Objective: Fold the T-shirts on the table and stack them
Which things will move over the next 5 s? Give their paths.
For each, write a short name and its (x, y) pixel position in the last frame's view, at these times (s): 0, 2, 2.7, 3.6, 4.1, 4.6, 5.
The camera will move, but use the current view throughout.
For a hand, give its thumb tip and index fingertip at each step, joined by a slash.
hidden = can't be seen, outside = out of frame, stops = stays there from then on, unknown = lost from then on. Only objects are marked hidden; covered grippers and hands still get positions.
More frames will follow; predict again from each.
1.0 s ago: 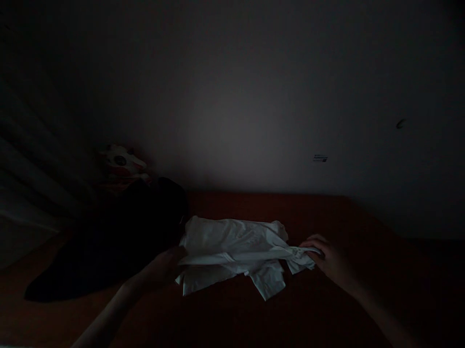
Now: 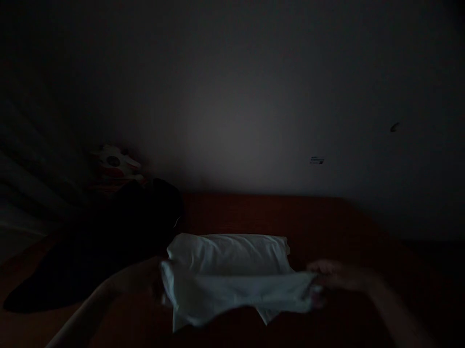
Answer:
white T-shirt with dark print: (232, 276) (240, 286) (238, 281) (242, 281) (245, 280) stops
right hand: (311, 281)/(309, 285) (351, 318)/(341, 315) (318, 321)/(319, 325) unknown

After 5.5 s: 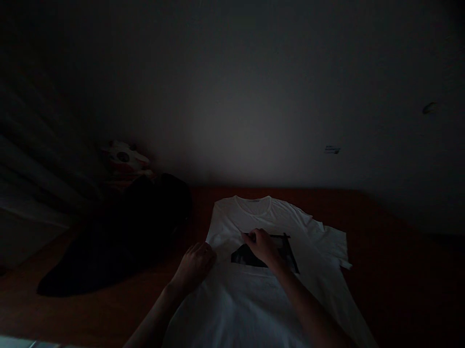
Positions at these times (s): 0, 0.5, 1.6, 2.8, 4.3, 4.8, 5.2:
white T-shirt with dark print: (259, 276) (262, 275) (252, 267) (248, 269) (253, 284) stops
right hand: (246, 236)/(250, 239) (253, 229)/(253, 226) (314, 231)/(322, 237) (289, 258)/(287, 257) outside (356, 305)/(348, 296) unknown

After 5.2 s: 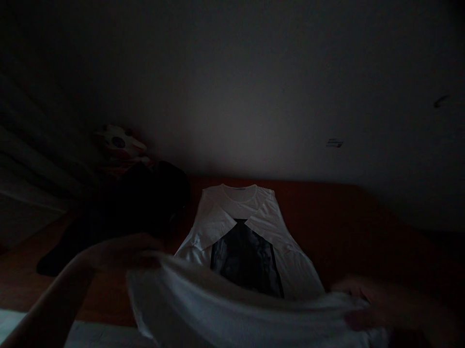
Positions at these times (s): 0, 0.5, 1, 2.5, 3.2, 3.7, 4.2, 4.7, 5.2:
white T-shirt with dark print: (245, 271) (241, 235) (243, 270) (244, 271) (243, 258) (243, 258) (243, 258) (243, 258) (239, 250)
left hand: (159, 259)/(160, 256) (186, 230)/(193, 218) (172, 269)/(180, 259) (156, 297)/(152, 293) (215, 221)/(209, 209) (215, 221)/(213, 210) (218, 216)/(216, 205) (210, 213)/(211, 208) unknown

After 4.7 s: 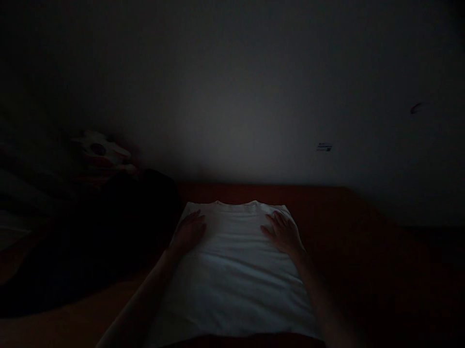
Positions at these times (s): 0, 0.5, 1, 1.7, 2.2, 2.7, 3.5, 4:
white T-shirt with dark print: (238, 268) (234, 267) (278, 249) (312, 254) (361, 246) (372, 245) (348, 301) (348, 301)
right hand: (263, 227)/(267, 215) (234, 279)/(220, 247) (250, 236)/(256, 219) (269, 231)/(276, 217) (309, 226)/(316, 214) (322, 226)/(321, 216) (261, 232)/(260, 228) (259, 236)/(259, 230)

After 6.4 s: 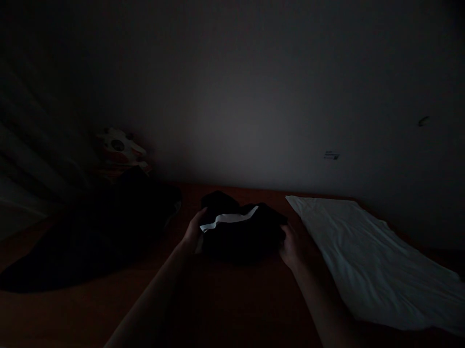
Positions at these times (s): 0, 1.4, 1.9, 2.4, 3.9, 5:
black T-shirt with red logo and white trim: (241, 232) (235, 233) (243, 243) (239, 232) (244, 292) (250, 282)
left hand: (208, 210)/(212, 216) (158, 200)/(180, 203) (204, 221)/(196, 211) (181, 209)/(180, 207) (222, 235)/(219, 238) (223, 254)/(224, 236)
right hand: (280, 224)/(277, 220) (341, 228)/(341, 226) (265, 240)/(267, 231) (295, 220)/(292, 219) (240, 252)/(237, 250) (285, 225)/(286, 226)

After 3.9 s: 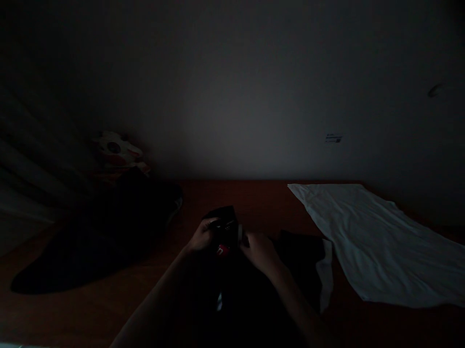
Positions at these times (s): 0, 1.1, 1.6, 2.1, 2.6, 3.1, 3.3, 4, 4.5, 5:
black T-shirt with red logo and white trim: (251, 280) (257, 271) (265, 272) (261, 270) (256, 256) (246, 270) (247, 264) (241, 217) (241, 217) (244, 231)
left hand: (222, 227)/(220, 230) (225, 245)/(226, 229) (179, 210)/(179, 208) (220, 225)/(220, 225) (203, 199)/(201, 192) (201, 237)/(201, 237) (185, 255)/(193, 255) (217, 241)/(216, 232) (185, 235)/(192, 228) (192, 270)/(195, 245)
right hand: (242, 243)/(239, 241) (286, 213)/(288, 214) (317, 220)/(317, 208) (280, 230)/(288, 226) (299, 218)/(297, 212) (279, 240)/(278, 228) (304, 278)/(293, 249) (277, 242)/(278, 226) (298, 239)/(298, 240) (311, 273)/(299, 243)

